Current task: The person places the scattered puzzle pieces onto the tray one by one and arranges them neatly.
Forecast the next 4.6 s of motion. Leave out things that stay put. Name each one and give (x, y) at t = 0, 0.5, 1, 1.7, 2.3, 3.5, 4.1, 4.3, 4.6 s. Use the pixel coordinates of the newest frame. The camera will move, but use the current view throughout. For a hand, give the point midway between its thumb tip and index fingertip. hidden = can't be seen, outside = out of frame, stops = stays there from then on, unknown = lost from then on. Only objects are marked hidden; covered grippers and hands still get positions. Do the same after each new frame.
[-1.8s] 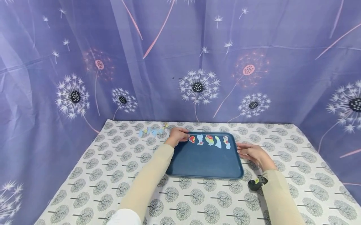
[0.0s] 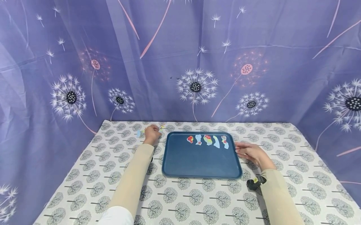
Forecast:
blue puzzle piece with yellow and red tip: (161, 128) (159, 128) (161, 127) (180, 137) (181, 139) stops
left hand: (162, 132) (161, 130) (164, 127) (180, 137) (181, 139) (184, 140) (168, 129) (159, 127) (152, 130)

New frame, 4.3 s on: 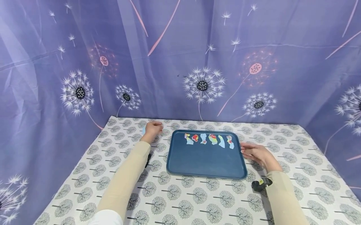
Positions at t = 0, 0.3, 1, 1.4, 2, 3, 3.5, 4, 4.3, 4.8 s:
wide light blue puzzle piece: (157, 130) (157, 130) (157, 130) (158, 129) (159, 130) (179, 135) stops
left hand: (164, 125) (158, 127) (158, 131) (158, 131) (159, 128) (180, 133) (180, 135) (178, 134) (173, 130) (151, 126)

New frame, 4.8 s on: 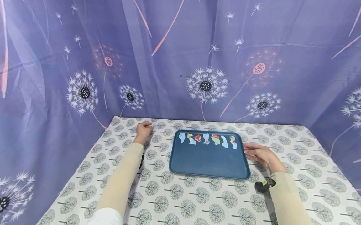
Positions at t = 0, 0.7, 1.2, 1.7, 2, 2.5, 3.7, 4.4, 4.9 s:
narrow light blue puzzle piece: (147, 130) (147, 130) (147, 130) (149, 125) (157, 125) (186, 129) (231, 150) (234, 154) (235, 155)
left hand: (154, 126) (148, 130) (148, 129) (150, 126) (159, 124) (187, 128) (232, 148) (236, 154) (238, 156)

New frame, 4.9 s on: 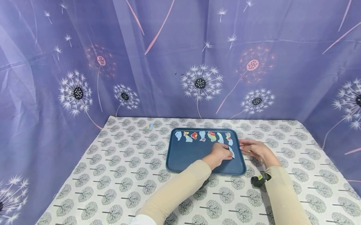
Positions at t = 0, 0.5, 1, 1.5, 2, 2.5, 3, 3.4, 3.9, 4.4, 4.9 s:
light blue puzzle piece with yellow tab: (151, 126) (151, 126) (151, 126) (151, 126) (151, 126) (150, 127) (151, 127) (152, 127) (153, 126) (156, 124) (170, 126)
left hand: (233, 152) (226, 147) (197, 129) (164, 122) (148, 122) (148, 125) (154, 127) (153, 128) (153, 127) (156, 123) (170, 126)

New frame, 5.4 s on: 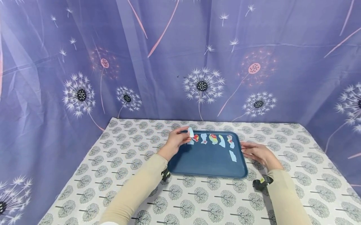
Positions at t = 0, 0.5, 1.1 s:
light blue puzzle piece with yellow tab: (191, 133) (209, 141) hidden
left hand: (191, 131) (209, 140) unknown

